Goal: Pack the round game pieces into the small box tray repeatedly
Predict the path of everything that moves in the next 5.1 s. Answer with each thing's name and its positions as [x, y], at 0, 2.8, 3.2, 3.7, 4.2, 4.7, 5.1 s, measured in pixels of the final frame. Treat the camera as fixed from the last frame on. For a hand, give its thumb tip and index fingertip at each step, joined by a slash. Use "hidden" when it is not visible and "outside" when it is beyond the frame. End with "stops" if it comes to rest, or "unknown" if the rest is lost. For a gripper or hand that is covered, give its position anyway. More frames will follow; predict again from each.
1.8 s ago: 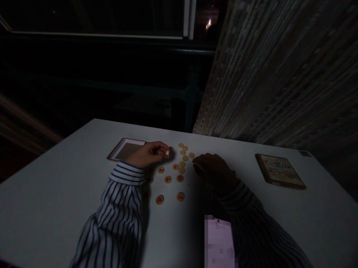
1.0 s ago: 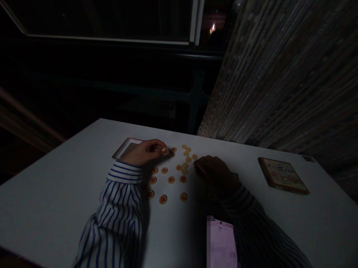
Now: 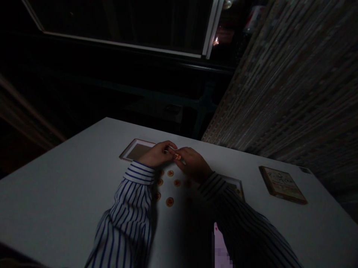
left hand: [176, 156]/[178, 150] [182, 158]/[184, 155] [185, 158]/[188, 157] [179, 156]/[182, 154] [182, 160]/[184, 158] [190, 170]/[191, 165] [193, 169]/[191, 170]

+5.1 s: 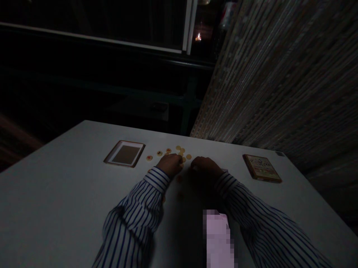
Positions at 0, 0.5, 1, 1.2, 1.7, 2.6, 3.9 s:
left hand: [183, 165]/[181, 166] [182, 166]/[181, 166] [182, 164]/[181, 165] [182, 163]/[182, 164] [179, 153]/[181, 147] [175, 148]/[177, 145] [157, 142]/[158, 139]
right hand: [193, 170]/[192, 167] [195, 166]/[194, 164] [195, 166]/[194, 165] [195, 166]/[194, 165] [194, 166]/[194, 164] [192, 165]/[190, 164] [175, 159]/[176, 156]

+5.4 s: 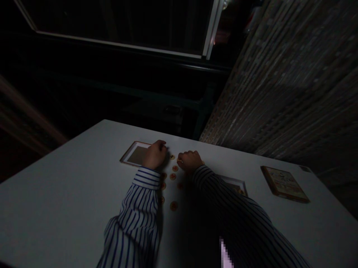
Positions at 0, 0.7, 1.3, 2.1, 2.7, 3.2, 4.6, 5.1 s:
left hand: [165, 146]/[166, 143] [176, 155]/[179, 149] [184, 154]/[184, 150] [172, 161]/[170, 161] [168, 166]/[170, 166] [174, 162]/[174, 162] [196, 162]/[198, 158] [200, 162]/[201, 157]
right hand: [179, 161]/[180, 160] [182, 152]/[181, 153] [185, 151]/[183, 151] [188, 155]/[186, 155] [197, 154]/[196, 154] [205, 160]/[203, 158] [204, 159]/[202, 158] [203, 157]/[200, 157]

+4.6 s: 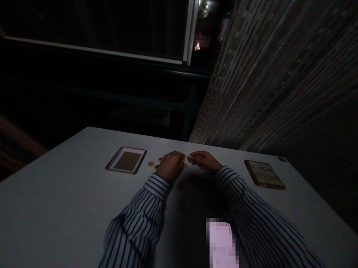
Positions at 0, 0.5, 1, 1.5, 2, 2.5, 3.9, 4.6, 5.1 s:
left hand: [183, 162]/[185, 158] [187, 161]/[188, 157] [188, 160]/[190, 157] [186, 157]/[187, 153] [183, 156]/[184, 155] [174, 156]/[174, 153] [175, 157]/[178, 155] [185, 159]/[186, 157] [182, 159]/[184, 160]
right hand: [190, 158]/[189, 158] [190, 156]/[187, 157] [191, 157]/[189, 156] [191, 158]/[188, 153] [188, 161]/[186, 157] [190, 163]/[191, 162] [185, 164]/[185, 162] [186, 159]/[184, 160] [184, 160]/[183, 159]

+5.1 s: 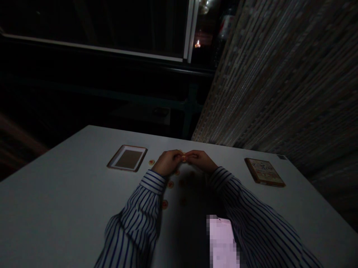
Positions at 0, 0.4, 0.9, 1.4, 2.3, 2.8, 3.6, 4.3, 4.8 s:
round wooden game piece: hidden hidden hidden hidden hidden [179, 155] [179, 155] [181, 155] [188, 156]
left hand: [183, 157]/[185, 158] [175, 153]/[177, 153] [169, 149]/[171, 150] [168, 150]/[170, 151] [168, 152]/[169, 152] [170, 154]/[172, 153] [179, 156]/[180, 154] [181, 154]/[181, 152] [188, 156]/[188, 154]
right hand: [185, 158]/[184, 157] [187, 164]/[185, 163] [186, 166]/[186, 165] [187, 166]/[187, 166] [182, 160]/[184, 159] [180, 156]/[178, 158] [181, 153]/[177, 154] [192, 150]/[188, 150] [204, 154]/[200, 152]

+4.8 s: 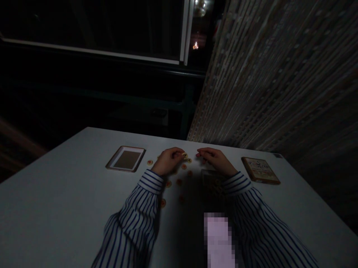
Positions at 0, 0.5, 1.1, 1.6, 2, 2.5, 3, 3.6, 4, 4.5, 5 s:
round wooden game piece: [185, 156] [189, 157] [194, 160] [203, 159] [211, 166] [213, 166] [213, 167] [214, 168] [213, 169] [214, 173] hidden
left hand: [185, 156]/[185, 153] [190, 156]/[190, 154] [195, 159]/[194, 156] [209, 161]/[205, 158] [214, 163]/[211, 162] [212, 163]/[211, 163] [212, 164]/[213, 165] [212, 166]/[211, 163] [211, 168]/[210, 165] [207, 168]/[208, 164] [205, 171]/[206, 167]
right hand: [201, 153]/[197, 151] [208, 159]/[203, 155] [213, 164]/[206, 160] [222, 162]/[214, 157] [222, 165]/[215, 160] [218, 170]/[212, 165] [216, 171]/[212, 165] [215, 172]/[212, 166] [214, 175]/[211, 168] [216, 178]/[213, 171] [213, 177]/[214, 177]

